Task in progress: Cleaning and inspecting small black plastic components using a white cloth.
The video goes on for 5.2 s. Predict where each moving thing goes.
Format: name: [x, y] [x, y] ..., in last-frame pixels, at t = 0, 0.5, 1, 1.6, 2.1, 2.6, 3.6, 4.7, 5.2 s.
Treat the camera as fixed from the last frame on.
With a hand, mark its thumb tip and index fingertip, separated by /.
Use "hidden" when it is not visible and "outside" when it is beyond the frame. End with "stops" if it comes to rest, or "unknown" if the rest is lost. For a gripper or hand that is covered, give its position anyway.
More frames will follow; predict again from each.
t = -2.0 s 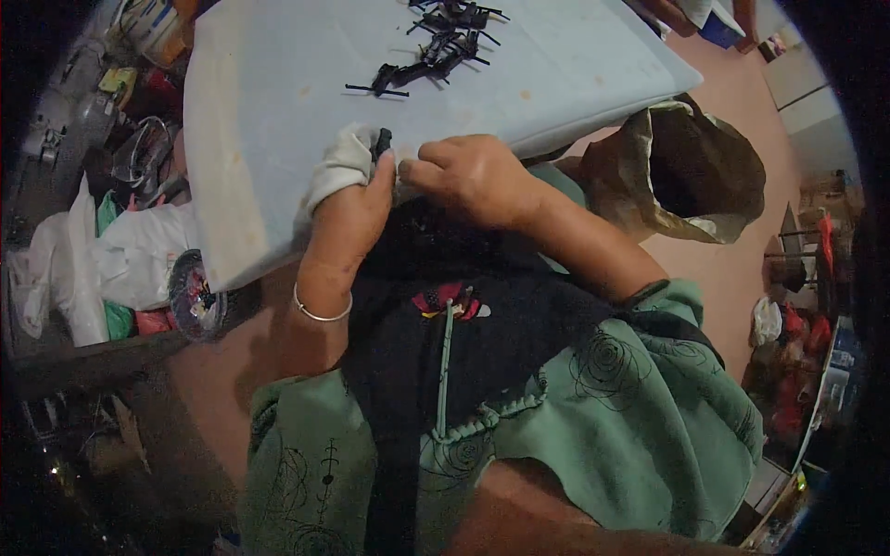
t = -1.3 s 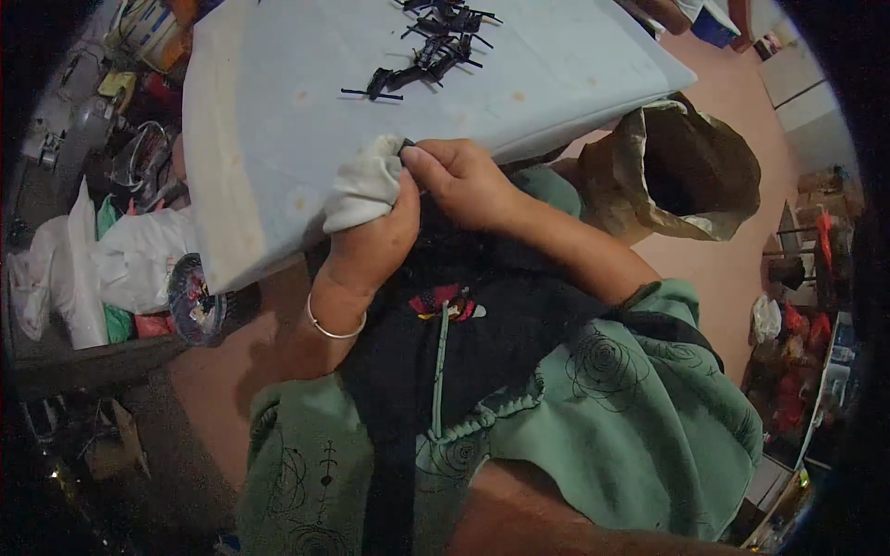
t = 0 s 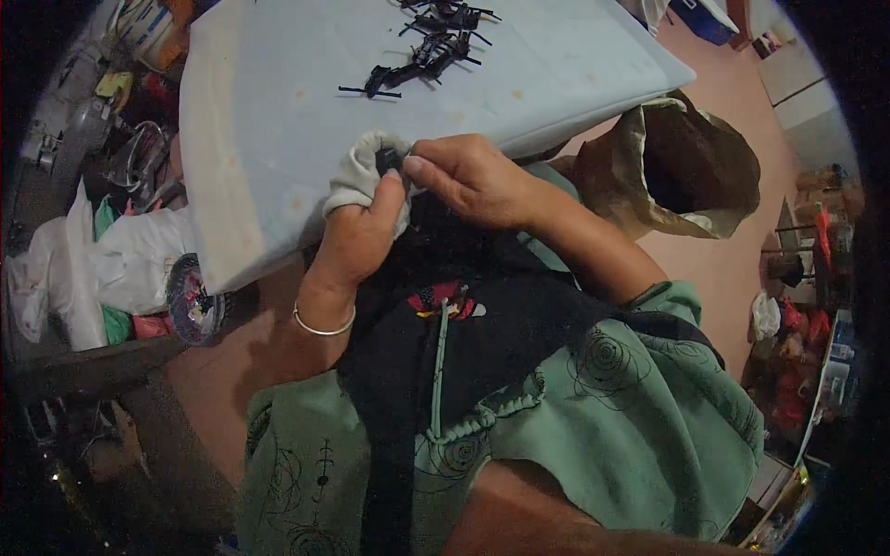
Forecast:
white cloth: [362, 174] [360, 193] [320, 167] [349, 175] [360, 183] [368, 190] [367, 173] [359, 175] [384, 201]
small black plastic component: [374, 82] [374, 82] [372, 95] [395, 153] [397, 145] [402, 155] [398, 160] hidden hidden
small black plastic component: hidden hidden hidden hidden hidden hidden hidden [460, 86] [440, 195]
left hand: [397, 174]/[403, 147] [408, 191]/[407, 156] [363, 150]/[347, 126] [408, 171]/[407, 145] [399, 164]/[396, 145] [401, 173]/[400, 151] [406, 179]/[412, 155] [403, 165]/[401, 147] [427, 204]/[429, 169]
right hand: [410, 166]/[422, 174] [430, 137]/[446, 144] [409, 127]/[406, 115] [401, 144]/[422, 155] [395, 152]/[399, 171] [405, 165]/[407, 186] [416, 168]/[430, 177] [488, 89]/[500, 90] [450, 156]/[466, 171]

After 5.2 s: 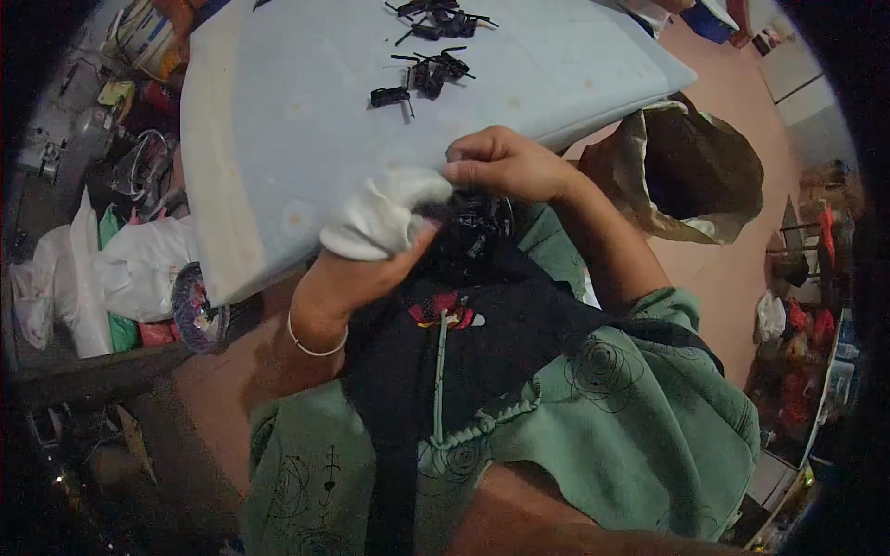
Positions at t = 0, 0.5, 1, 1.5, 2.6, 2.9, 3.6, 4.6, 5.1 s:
white cloth: [381, 215] [341, 186] [357, 199] [364, 208] [362, 198] [353, 192] [353, 195] [377, 207] [348, 200]
small black plastic component: [437, 208] [380, 157] [403, 163] [401, 166] [388, 178] [380, 179] [382, 183] hidden hidden
small black plastic component: [388, 96] [388, 96] [388, 96] [388, 96] [388, 96] [388, 96] [388, 96] [379, 119] [420, 182]
left hand: [424, 218]/[426, 182] [378, 163]/[380, 149] [406, 189]/[404, 164] [399, 184]/[398, 158] [401, 192]/[408, 153] [390, 192]/[396, 162] [387, 190]/[398, 165] [413, 197]/[419, 173] [398, 194]/[394, 169]
right hand: [446, 169]/[463, 183] [422, 203]/[419, 175] [409, 163]/[432, 165] [399, 169]/[412, 195] [403, 173]/[418, 176] [407, 181]/[422, 193] [403, 188]/[419, 197] [415, 111]/[431, 109] [446, 125]/[459, 138]

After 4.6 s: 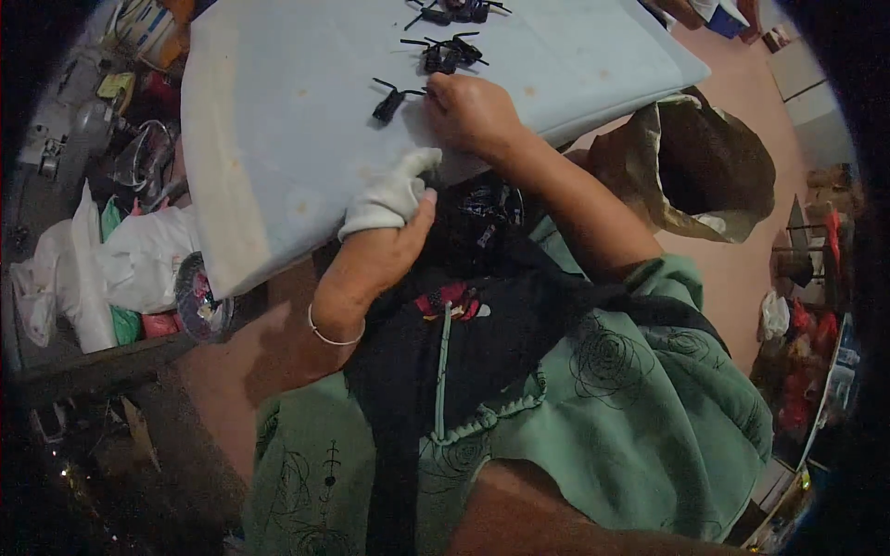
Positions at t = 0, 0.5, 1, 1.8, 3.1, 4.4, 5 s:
white cloth: [387, 196] [357, 189] [384, 213] [368, 187] [377, 186] [368, 187] [379, 180]
small black plastic component: [388, 106] [431, 170] [438, 207] [417, 156] [409, 164] hidden hidden
small black plastic component: hidden hidden hidden hidden hidden [448, 63] [438, 152]
left hand: [424, 186]/[430, 162] [409, 183]/[404, 158] [445, 222]/[443, 162] [427, 180]/[424, 155] [412, 175]/[422, 139] [411, 173]/[412, 161] [429, 177]/[433, 156]
right hand: [425, 98]/[441, 96] [459, 112]/[471, 126] [447, 153]/[453, 170] [429, 161]/[446, 174] [423, 168]/[431, 178] [433, 74]/[463, 68] [443, 178]/[450, 161]

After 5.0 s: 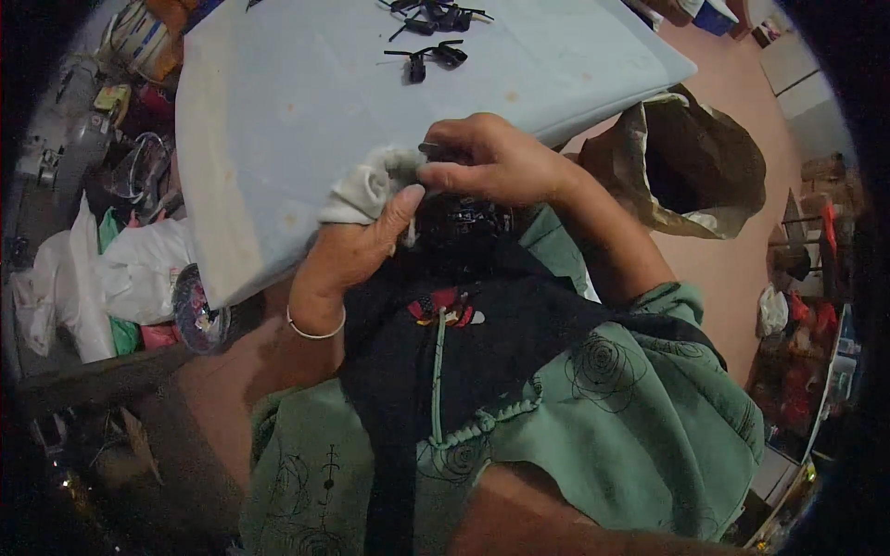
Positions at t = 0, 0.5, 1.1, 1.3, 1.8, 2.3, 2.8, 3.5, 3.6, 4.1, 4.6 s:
white cloth: [364, 190] [355, 184] [358, 198] [368, 201] [350, 181] [365, 186] [369, 212] [345, 179] [362, 181] [356, 182] [364, 203]
small black plastic component: [421, 161] [405, 156] [399, 170] [406, 164] [371, 156] [397, 171] hidden hidden hidden hidden hidden
small black plastic component: [452, 56] [452, 56] [452, 56] [452, 56] [452, 56] [452, 56] [452, 56] [420, 164] [427, 167] [406, 154] [402, 159]
left hand: [413, 186]/[417, 165] [398, 178]/[396, 154] [400, 187]/[396, 160] [405, 188]/[400, 160] [386, 169]/[387, 156] [402, 186]/[403, 159] [413, 211]/[410, 174] [396, 170]/[394, 149] [407, 178]/[409, 155] [402, 173]/[401, 152] [403, 180]/[396, 154]
right hand: [426, 187]/[433, 170] [401, 195]/[419, 175] [407, 176]/[426, 187] [406, 171]/[417, 191] [431, 180]/[431, 179] [413, 179]/[421, 184] [430, 145]/[442, 149] [453, 173]/[446, 146] [449, 182]/[440, 151] [403, 169]/[424, 156] [403, 168]/[412, 183]

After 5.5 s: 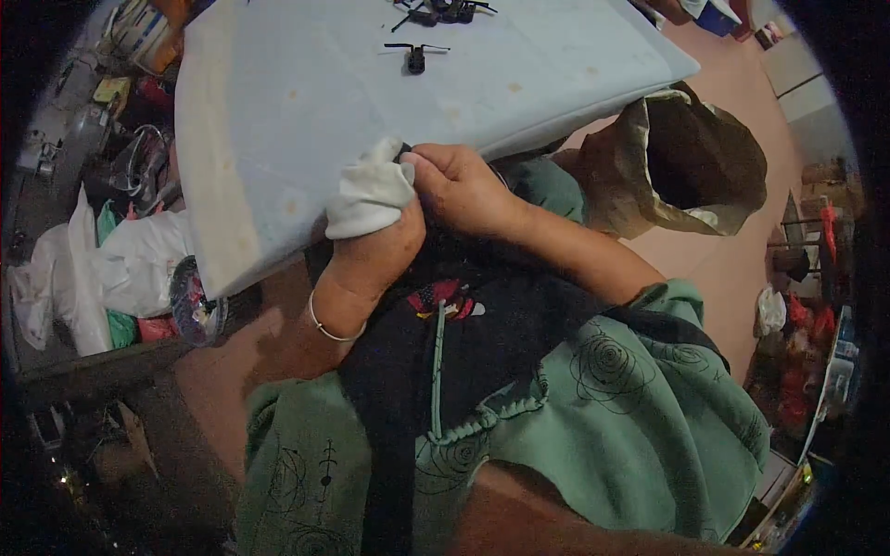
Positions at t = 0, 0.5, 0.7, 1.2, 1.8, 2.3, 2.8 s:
white cloth: [370, 192] [340, 169] [345, 169] [360, 178] [371, 190] [353, 182] [355, 172]
small black plastic component: [403, 152] [364, 147] [373, 145] [393, 158] [399, 171] hidden hidden
small black plastic component: [416, 61] [416, 61] [416, 61] [416, 61] [416, 61] [415, 60] [417, 151]
left hand: [402, 170]/[403, 144] [375, 158]/[371, 137] [372, 159]/[371, 131] [392, 175]/[401, 143] [405, 186]/[404, 156] [396, 172]/[394, 148] [406, 174]/[411, 142]
right hand: [400, 162]/[402, 186] [422, 179]/[416, 169] [426, 170]/[425, 161] [405, 171]/[423, 179] [403, 176]/[410, 196] [407, 72]/[437, 63] [422, 176]/[421, 145]

